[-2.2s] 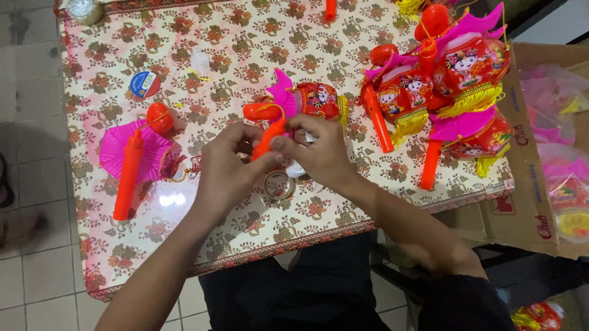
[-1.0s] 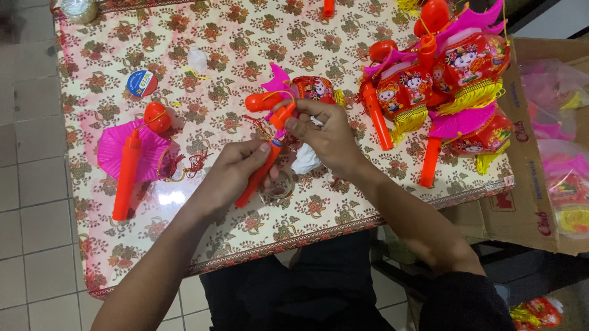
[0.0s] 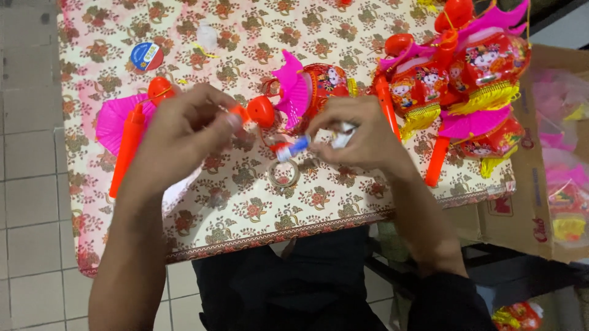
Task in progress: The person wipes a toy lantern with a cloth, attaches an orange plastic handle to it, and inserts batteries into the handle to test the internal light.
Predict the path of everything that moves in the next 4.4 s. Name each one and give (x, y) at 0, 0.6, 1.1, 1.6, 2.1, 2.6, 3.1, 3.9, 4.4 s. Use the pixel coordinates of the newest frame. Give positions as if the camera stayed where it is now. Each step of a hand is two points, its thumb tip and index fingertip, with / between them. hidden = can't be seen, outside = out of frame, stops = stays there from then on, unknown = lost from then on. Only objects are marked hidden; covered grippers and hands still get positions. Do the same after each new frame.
orange plastic handle tube: (234, 117) (222, 111) (226, 92) (236, 91) (253, 126) (240, 121) (229, 149) (213, 165) (219, 136)
orange handle cap: (280, 147) (280, 147) (280, 147) (280, 147) (280, 147) (283, 151) (274, 140) (235, 120) (241, 113)
blue and white battery: (293, 149) (281, 174) stops
blue and white battery: hidden hidden (290, 134) (307, 169) (295, 168) (288, 175) stops
white cloth: (342, 138) (323, 172) (322, 174) (325, 157) (318, 156) (311, 155) (303, 153) (275, 149) (280, 143)
left hand: (234, 119)/(237, 117) (272, 133)/(277, 124) (271, 108)/(281, 123) (234, 91)/(235, 81) (270, 122)/(264, 106) (256, 114)/(253, 102) (237, 136)/(247, 135) (218, 133)/(225, 144) (224, 130)/(239, 131)
right hand: (312, 144)/(309, 136) (293, 141)/(277, 137) (291, 136)/(281, 137) (307, 182)/(303, 165) (291, 183)/(295, 163) (283, 147)/(280, 143) (270, 142)/(269, 129) (239, 122)/(237, 103) (249, 117)/(243, 98)

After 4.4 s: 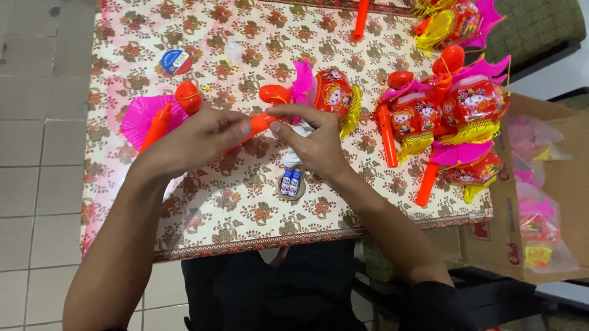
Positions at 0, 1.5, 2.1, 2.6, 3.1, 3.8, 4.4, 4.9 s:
orange plastic handle tube: (239, 140) (245, 130) (245, 131) (242, 131) (243, 130) (246, 129) (241, 123) (246, 108)
orange handle cap: (262, 121) (275, 116) (274, 119) (270, 121) (271, 120) (271, 122) (260, 111) (254, 97)
white cloth: (294, 152) (299, 147) (299, 148) (298, 148) (297, 148) (298, 150) (355, 102) (340, 125)
left hand: (245, 135)/(256, 138) (262, 149)/(244, 122) (261, 153)/(249, 129) (256, 144)/(246, 125) (259, 140)/(250, 125) (257, 138)/(253, 121) (261, 121)/(250, 111) (248, 105)/(242, 127)
right hand: (269, 126)/(266, 108) (279, 116)/(277, 105) (276, 118)/(275, 106) (274, 119)/(274, 108) (275, 119)/(275, 108) (273, 119)/(274, 110) (341, 81)/(337, 70) (311, 128)/(338, 65)

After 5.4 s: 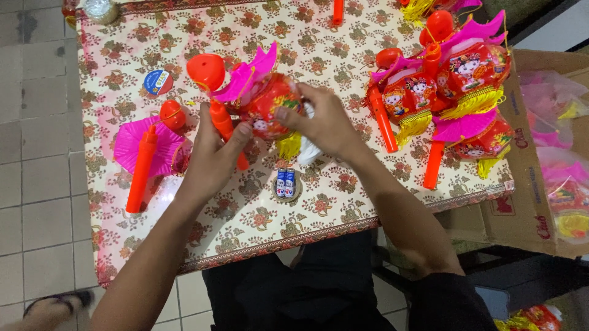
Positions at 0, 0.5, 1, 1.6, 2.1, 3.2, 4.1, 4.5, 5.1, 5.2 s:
red toy lantern with pink roof: (270, 103) (243, 100) (230, 103) (226, 89) (254, 106) (256, 110) (244, 112) (243, 111) (246, 101) (246, 100)
orange plastic handle tube: (230, 138) (227, 142) (210, 140) (227, 138) (240, 144) (229, 144) (223, 147) (208, 131) (226, 149) (227, 145)
orange handle cap: (217, 110) (196, 103) (188, 99) (189, 102) (212, 112) (206, 112) (199, 112) (195, 108) (203, 104) (204, 103)
white cloth: (309, 147) (294, 144) (282, 130) (233, 121) (278, 98) (289, 89) (281, 109) (272, 135) (273, 132) (279, 121)
left hand: (247, 115)/(233, 111) (226, 108)/(214, 95) (231, 102)/(208, 93) (238, 104)/(223, 86) (260, 126)/(251, 116) (239, 124)/(244, 110) (259, 133)/(245, 103) (234, 122)/(229, 111) (220, 119)/(232, 113) (227, 122)/(237, 113)
right hand: (269, 120)/(276, 105) (294, 100)/(282, 102) (277, 133)/(278, 108) (258, 146)/(244, 99) (282, 118)/(304, 71) (288, 103)/(273, 87) (268, 128)/(267, 110) (268, 136)/(268, 110) (275, 116)/(273, 101) (269, 139)/(270, 105)

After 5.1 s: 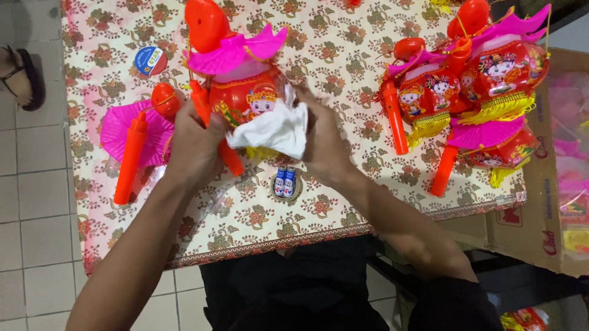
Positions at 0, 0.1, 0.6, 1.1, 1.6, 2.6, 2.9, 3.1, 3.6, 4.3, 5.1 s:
red toy lantern with pink roof: (246, 94) (245, 94) (241, 91) (244, 97) (246, 89) (263, 116) (247, 100) (245, 102) (251, 121) (244, 119) (253, 123)
orange plastic handle tube: (222, 145) (222, 143) (227, 144) (236, 153) (223, 143) (229, 153) (225, 147) (230, 148) (237, 175) (215, 177) (220, 173)
orange handle cap: (198, 95) (198, 94) (195, 97) (208, 118) (202, 90) (216, 115) (202, 99) hidden hidden hidden hidden
white cloth: (274, 129) (281, 118) (280, 113) (276, 107) (282, 113) (315, 97) (300, 113) (278, 135) (307, 96) (303, 122) (311, 96)
left hand: (215, 113)/(231, 105) (223, 119)/(235, 106) (223, 94)/(235, 98) (267, 138)/(246, 99) (227, 109)/(222, 80) (259, 158)/(243, 100) (227, 127)/(223, 74) (220, 132)/(221, 88) (264, 162)/(202, 46) (251, 160)/(195, 50) (247, 163)/(177, 33)
right hand: (278, 112)/(277, 94) (270, 138)/(273, 100) (273, 142)/(277, 99) (278, 132)/(286, 89) (276, 141)/(293, 65) (299, 108)/(296, 86) (293, 133)/(288, 103) (264, 139)/(280, 90) (279, 119)/(278, 85) (292, 113)/(292, 91) (282, 115)/(277, 101)

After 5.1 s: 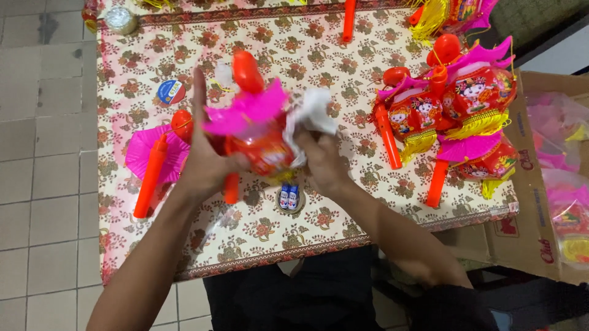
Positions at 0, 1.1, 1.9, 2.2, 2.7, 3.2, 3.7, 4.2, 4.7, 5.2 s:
red toy lantern with pink roof: (260, 140) (254, 129) (283, 147) (257, 107) (374, 150) (455, 158) (452, 160) (450, 157) (439, 161) (436, 162)
orange plastic handle tube: (231, 182) (241, 177) (255, 190) (242, 181) (347, 203) (423, 176) (429, 178) (428, 161) (420, 165) (416, 165)
orange handle cap: hidden hidden (253, 135) (288, 139) (348, 146) (430, 149) (435, 146) (436, 137) (429, 139) (425, 141)
white cloth: (310, 118) (298, 129) (327, 130) (321, 97) (289, 107) stops
left hand: (256, 171)/(197, 68) (234, 146)/(177, 80) (266, 156)/(202, 86) (227, 109)/(187, 80) (383, 169)/(349, 107) (419, 158)/(439, 117) (432, 156)/(434, 122) (452, 176)/(428, 124) (441, 178)/(424, 130) (434, 174)/(428, 132)
right hand: (285, 133)/(280, 122) (288, 147)/(289, 109) (314, 131)/(334, 105) (322, 125)/(327, 88) (390, 187)/(422, 148) (468, 194)/(503, 174) (463, 186)/(494, 168) (459, 185)/(486, 166) (463, 179)/(524, 163) (466, 178)/(504, 159)

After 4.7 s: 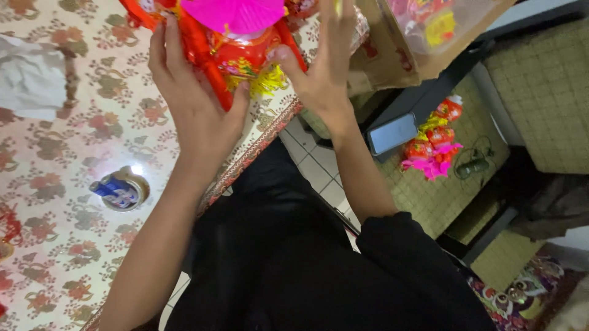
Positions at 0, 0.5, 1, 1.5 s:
red toy lantern with pink roof: (241, 41) (240, 45) (246, 55) (246, 55)
orange plastic handle tube: (211, 74) (209, 73) (224, 108) hidden
orange handle cap: (190, 32) (192, 35) (204, 69) hidden
left hand: (244, 75)/(171, 26) (238, 70)/(180, 23) (198, 93)/(134, 48) (120, 170)/(77, 139)
right hand: (279, 50)/outside (276, 49)/outside (268, 75)/(278, 36) (135, 142)/(132, 132)

